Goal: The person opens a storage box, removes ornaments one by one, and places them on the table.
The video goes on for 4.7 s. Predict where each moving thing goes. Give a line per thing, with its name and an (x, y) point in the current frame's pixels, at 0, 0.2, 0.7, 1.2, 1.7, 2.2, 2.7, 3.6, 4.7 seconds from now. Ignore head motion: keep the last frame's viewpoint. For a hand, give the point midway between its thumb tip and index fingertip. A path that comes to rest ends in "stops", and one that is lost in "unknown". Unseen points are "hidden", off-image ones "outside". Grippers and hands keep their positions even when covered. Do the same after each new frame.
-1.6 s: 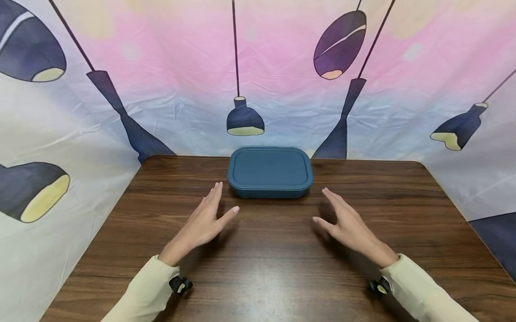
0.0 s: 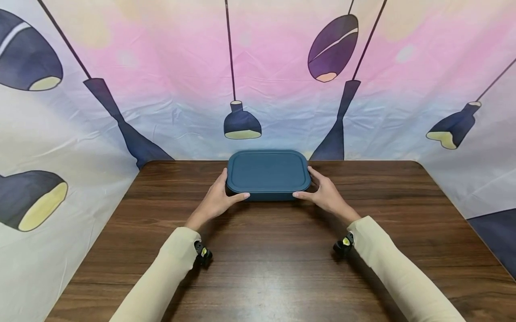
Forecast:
teal box lid: (268, 171) (269, 171) (269, 171) (269, 169) (269, 168) (269, 171) (269, 178) (272, 196) (274, 220)

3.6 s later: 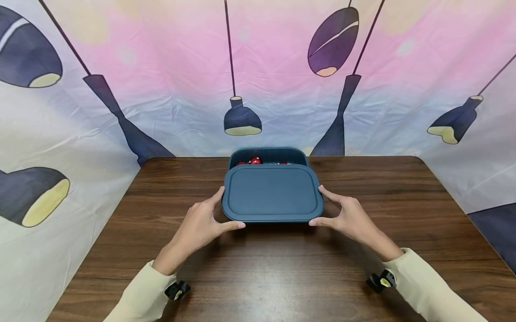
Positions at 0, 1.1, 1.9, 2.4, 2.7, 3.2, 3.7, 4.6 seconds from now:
teal box lid: (272, 192) (274, 216) (275, 225) (274, 229) stops
left hand: (227, 205) (226, 228) (228, 239) (229, 242) (230, 243) (230, 244) (231, 247) (220, 191)
right hand: (308, 205) (313, 228) (312, 237) (309, 238) (308, 239) (307, 239) (307, 242) (313, 211)

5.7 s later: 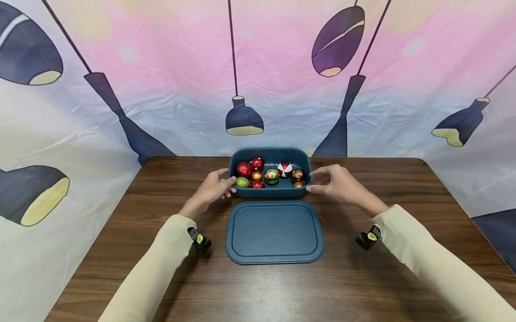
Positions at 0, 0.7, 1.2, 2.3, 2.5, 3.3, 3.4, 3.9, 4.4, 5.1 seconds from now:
shiny gold ball ornament: (272, 176) (272, 176) (272, 176) (271, 176) (270, 177) (270, 177) (272, 176) (278, 168) (294, 161) (322, 163)
right hand: (303, 182) (287, 174) (277, 175) (267, 174) (266, 174) (264, 176) (266, 175) (273, 168) (291, 160) (320, 162)

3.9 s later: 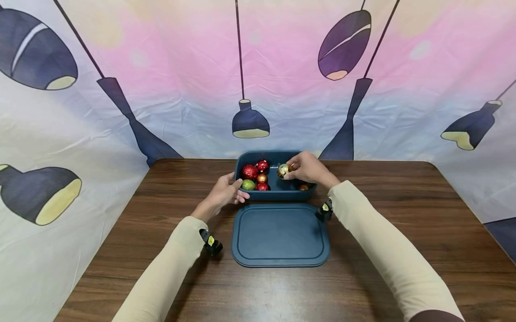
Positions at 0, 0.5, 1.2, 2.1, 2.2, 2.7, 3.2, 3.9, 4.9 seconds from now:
shiny gold ball ornament: (284, 171) (300, 163) (328, 166) (335, 182) stops
right hand: (279, 170) (297, 163) (326, 165) (332, 181) (332, 182) (335, 180) (333, 173) (310, 178) (298, 190)

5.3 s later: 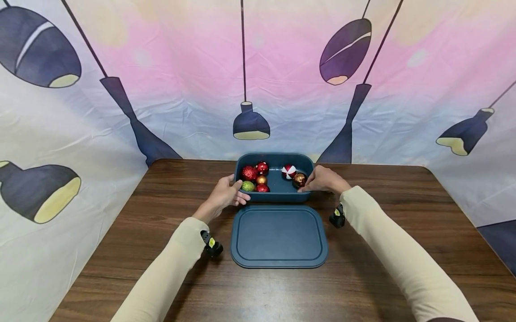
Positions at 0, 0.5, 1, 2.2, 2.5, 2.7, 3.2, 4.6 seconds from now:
small orange ball ornament: hidden (304, 188) (306, 186) (318, 171) (327, 168) (334, 169) (347, 176) (345, 190)
right hand: (297, 193) (297, 189) (299, 183) (313, 169) (322, 167) (328, 167) (343, 174) (344, 188)

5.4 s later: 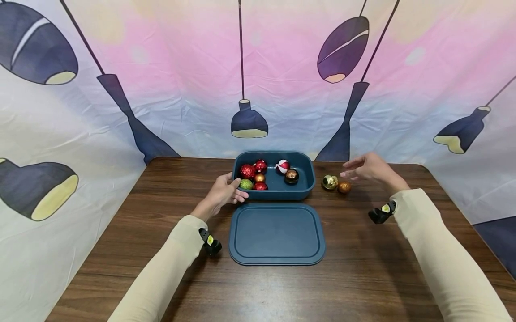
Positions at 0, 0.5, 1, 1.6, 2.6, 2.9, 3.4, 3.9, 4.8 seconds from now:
shiny bronze ball ornament: (291, 176) (291, 176) (291, 176) (290, 177) (284, 178) (284, 178) (289, 173) (303, 167) (349, 174)
right hand: (335, 171) (314, 168) (296, 171) (287, 173) (277, 177) (278, 178) (284, 174) (299, 166) (346, 174)

